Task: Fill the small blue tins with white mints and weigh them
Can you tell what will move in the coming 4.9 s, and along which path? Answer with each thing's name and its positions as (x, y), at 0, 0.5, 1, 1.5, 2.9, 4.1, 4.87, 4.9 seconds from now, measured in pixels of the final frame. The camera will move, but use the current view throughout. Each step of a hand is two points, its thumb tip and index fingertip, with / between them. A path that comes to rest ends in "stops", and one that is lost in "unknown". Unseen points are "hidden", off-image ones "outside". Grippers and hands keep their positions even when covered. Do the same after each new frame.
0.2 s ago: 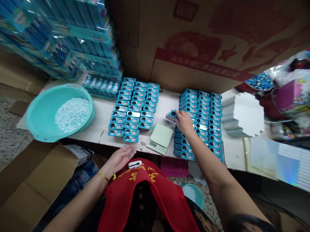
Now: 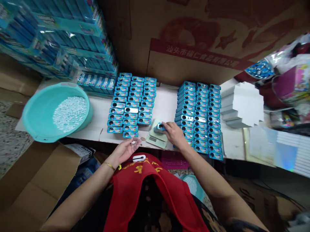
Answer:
small blue tin: (162, 127) (163, 130) (163, 130) (163, 130) (161, 129) (162, 86) stops
small blue tin: (188, 149) (188, 149) (188, 149) (188, 149) (188, 149) (183, 146) (162, 131) (163, 131)
few white mints: (133, 142) (133, 145) (132, 147) (131, 149) hidden hidden hidden hidden
left hand: (133, 140)/(136, 138) (135, 143)/(140, 143) (137, 145)/(141, 145) (132, 144)/(135, 142) (139, 146)/(140, 140) (131, 141)/(133, 135) (128, 147)/(130, 141) (128, 147)/(130, 141)
right hand: (164, 130)/(163, 122) (136, 152)/(135, 151) (137, 155)/(134, 150) (172, 135)/(174, 126) (165, 132)/(162, 125) (184, 152)/(183, 149) (168, 134)/(166, 129) (170, 134)/(169, 128)

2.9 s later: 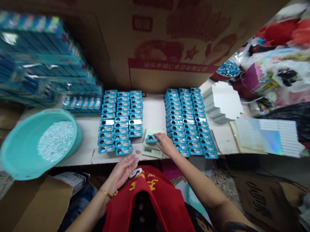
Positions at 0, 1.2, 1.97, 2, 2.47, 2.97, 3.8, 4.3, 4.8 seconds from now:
small blue tin: (153, 139) (148, 96) stops
small blue tin: (183, 153) (179, 151) (155, 140) stops
few white mints: hidden hidden hidden hidden (122, 163) (134, 152) hidden hidden hidden
left hand: (133, 161)/(134, 154) (124, 157)/(126, 150) (122, 164)/(123, 157) (122, 164)/(123, 157) (122, 161)/(124, 154) (139, 153)/(140, 148) (67, 141)/(56, 139) unknown
right hand: (157, 141)/(154, 134) (180, 157)/(178, 155) (160, 143)/(158, 137) (162, 142)/(160, 137) (171, 145)/(169, 136) (165, 145)/(165, 137) (172, 155)/(170, 150) (174, 182)/(173, 177) (163, 174)/(160, 170)

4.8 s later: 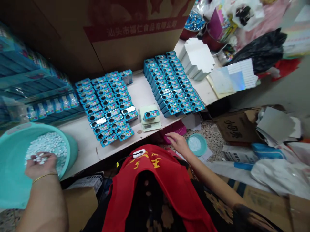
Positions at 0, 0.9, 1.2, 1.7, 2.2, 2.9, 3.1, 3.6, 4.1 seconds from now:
handful of white mints: (40, 159) (143, 137) (143, 127) (143, 137) (141, 147) (143, 141) (143, 142) stops
left hand: (35, 161)/(35, 158) (142, 130)/(144, 127) (142, 122)/(144, 119) (141, 132)/(142, 128) (140, 140)/(142, 137) (143, 135)/(145, 131) (143, 136)/(145, 131) (143, 138)/(145, 134) (143, 137)/(145, 134)
right hand: (169, 138)/(165, 136) (147, 133)/(144, 134) (150, 121)/(146, 121) (148, 131)/(143, 130) (144, 146)/(142, 146) (154, 115)/(149, 114) (149, 139)/(147, 139) (153, 124)/(152, 125) (148, 145)/(147, 145)

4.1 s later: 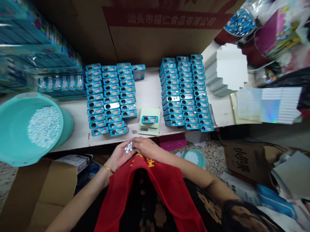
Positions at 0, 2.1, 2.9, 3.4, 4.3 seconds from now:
small blue tin: (150, 119) (137, 76) stops
small blue tin: (176, 122) hidden (172, 123) (151, 120) (151, 120)
handful of white mints: (128, 148) (98, 154) (112, 145) (109, 151) (111, 153)
left hand: (132, 141)/(134, 139) (102, 148)/(101, 142) (115, 140)/(117, 135) (112, 145)/(113, 140) (112, 147)/(115, 142)
right hand: (133, 150)/(133, 150) (143, 78)/(140, 71) (175, 127)/(171, 126) (154, 123)/(152, 118) (156, 121)/(156, 120)

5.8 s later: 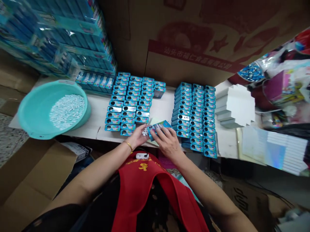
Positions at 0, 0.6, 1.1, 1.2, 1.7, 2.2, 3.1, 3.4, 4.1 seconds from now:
small blue tin: (159, 130) (165, 128) (162, 129) (163, 129) (163, 129) (163, 129) (163, 129) (161, 129) (160, 93)
handful of white mints: (145, 131) (146, 129) (134, 145) (135, 148) (131, 151) (135, 148) (133, 145) (131, 146) (131, 143)
left hand: (147, 124)/(151, 124) (148, 124)/(148, 124) (137, 141)/(139, 138) (136, 143)/(139, 141) (135, 145)/(138, 144) (139, 142)/(141, 139) (135, 140)/(138, 138) (134, 141)/(136, 139) (133, 139)/(136, 137)
right hand: (158, 138)/(150, 132) (169, 132)/(169, 125) (162, 136)/(164, 127) (149, 146)/(144, 139) (136, 152)/(135, 151) (140, 147)/(137, 146) (175, 130)/(172, 128) (168, 128)/(165, 127) (172, 128)/(171, 125)

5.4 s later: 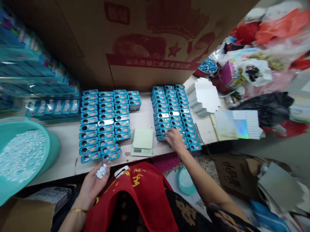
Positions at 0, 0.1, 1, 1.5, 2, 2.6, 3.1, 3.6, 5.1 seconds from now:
small blue tin: (164, 137) (165, 137) (144, 141) stops
handful of white mints: (102, 171) (107, 168) (107, 175) (108, 176) (119, 174) (121, 176) (127, 156) (119, 178) (121, 175)
left hand: (103, 165)/(106, 159) (108, 163)/(111, 158) (107, 169)/(110, 164) (107, 170)/(111, 165) (121, 166)/(124, 162) (124, 167)/(126, 165) (127, 150)/(132, 146) (122, 167)/(123, 166) (123, 167)/(127, 162)
right hand: (164, 134)/(163, 131) (166, 141)/(165, 140) (159, 142)/(156, 138) (155, 142)/(153, 136) (123, 174)/(119, 170) (127, 174)/(125, 174) (142, 142)/(138, 141) (123, 176)/(122, 175) (137, 155)/(134, 154)

